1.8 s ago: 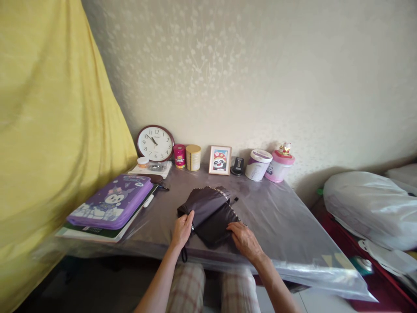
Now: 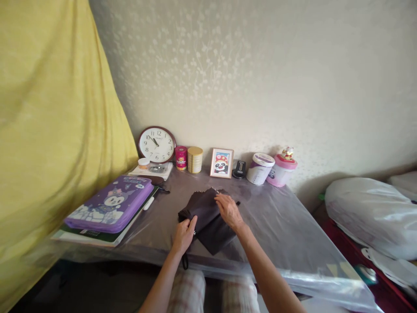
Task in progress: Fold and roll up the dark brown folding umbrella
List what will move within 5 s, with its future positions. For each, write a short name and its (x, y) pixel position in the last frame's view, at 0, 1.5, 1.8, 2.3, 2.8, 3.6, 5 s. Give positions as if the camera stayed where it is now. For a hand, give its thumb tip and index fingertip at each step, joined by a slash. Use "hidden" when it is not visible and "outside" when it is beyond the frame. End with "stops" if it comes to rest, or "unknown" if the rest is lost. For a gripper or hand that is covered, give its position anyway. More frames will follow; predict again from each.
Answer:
right hand: (218, 202)/(214, 199) (215, 255)/(213, 241) (224, 242)/(220, 243) (226, 243)/(222, 245) (233, 238)/(228, 239) (211, 204)/(208, 204) (237, 228)/(234, 218)

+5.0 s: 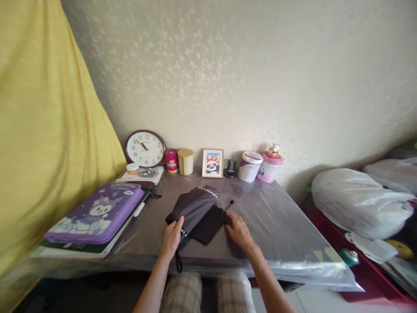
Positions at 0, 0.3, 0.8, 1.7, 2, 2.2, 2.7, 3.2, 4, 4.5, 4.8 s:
dark brown folding umbrella: (197, 214) (197, 214) (197, 213) (200, 201) (212, 197) (214, 200) (211, 206) (215, 209) (217, 212) (219, 214) (221, 215)
left hand: (184, 217)/(180, 231) (184, 217)/(181, 230) (185, 218)/(182, 231) (188, 215)/(185, 214) (198, 211)/(209, 226) (208, 214)/(218, 218) (215, 228)/(214, 230) (219, 229)/(218, 233) (222, 234)/(218, 236) (220, 237)/(217, 238) (226, 236)/(223, 240)
right hand: (229, 225)/(226, 216) (232, 220)/(227, 217) (217, 216)/(215, 213) (207, 192)/(204, 192) (219, 186)/(215, 187) (221, 188)/(216, 190) (217, 191)/(214, 191) (224, 191)/(221, 191) (224, 191)/(223, 191) (224, 191)/(226, 189) (229, 190)/(222, 192)

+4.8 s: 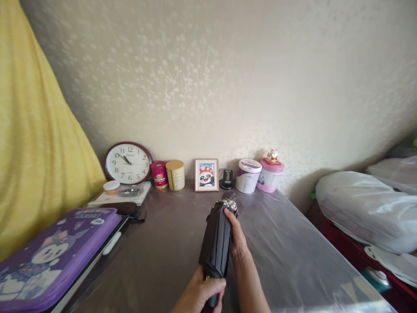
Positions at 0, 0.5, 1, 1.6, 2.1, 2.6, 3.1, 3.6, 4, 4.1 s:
dark brown folding umbrella: (217, 245) (218, 246) (217, 246) (216, 249) (214, 250) (207, 253) (203, 257) (204, 259) (193, 260) (193, 261)
left hand: (226, 280)/(222, 286) (224, 279)/(220, 271) (216, 278)/(210, 260) (221, 265)/(221, 262) (217, 257)/(213, 249) (212, 253)/(200, 228) (210, 246)/(206, 228) (212, 245)/(212, 242) (197, 241)/(206, 255) (196, 241)/(204, 255)

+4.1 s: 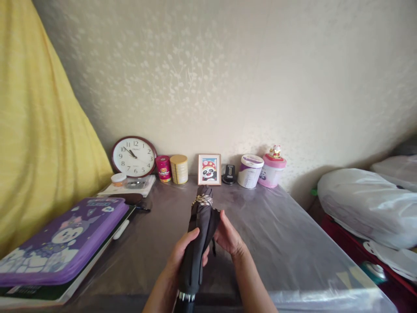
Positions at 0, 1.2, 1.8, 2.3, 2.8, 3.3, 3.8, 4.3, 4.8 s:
left hand: (200, 228)/(208, 240) (198, 230)/(202, 235) (206, 230)/(202, 225) (207, 236)/(204, 226) (203, 230)/(202, 234) (199, 228)/(199, 228) (203, 236)/(203, 220) (203, 239)/(196, 217) (207, 236)/(204, 221)
right hand: (221, 211)/(203, 216) (212, 221)/(211, 228) (211, 217)/(214, 223) (206, 222)/(209, 223) (212, 218)/(211, 216) (218, 215)/(216, 215) (204, 225)/(200, 226) (201, 225)/(200, 223) (212, 212)/(217, 207)

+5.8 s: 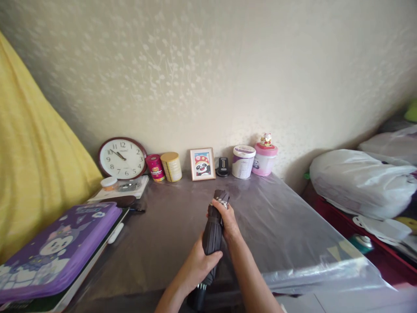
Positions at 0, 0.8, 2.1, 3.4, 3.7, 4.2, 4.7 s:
dark brown folding umbrella: (211, 242) (215, 242) (211, 228) (209, 223) (208, 222) (208, 221) (206, 220)
right hand: (213, 200)/(216, 202) (231, 192)/(220, 201) (232, 193)/(226, 194) (213, 201)/(217, 196) stops

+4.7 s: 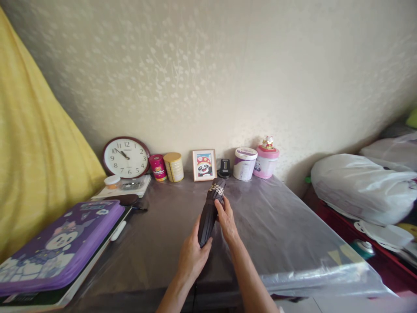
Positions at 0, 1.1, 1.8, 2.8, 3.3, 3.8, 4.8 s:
dark brown folding umbrella: (208, 220) (206, 219) (206, 218) (197, 216) (209, 224) (209, 221) (208, 218)
left hand: (209, 236)/(200, 215) (208, 235)/(200, 215) (206, 235)/(198, 214) (194, 223)/(201, 239) (201, 227)/(212, 237) (208, 243)/(202, 218) (209, 237)/(201, 217)
right hand: (217, 202)/(219, 194) (217, 201)/(218, 196) (217, 201)/(217, 207) (224, 200)/(223, 203) (216, 201)/(209, 204) (218, 203)/(218, 201) (216, 204)/(216, 202)

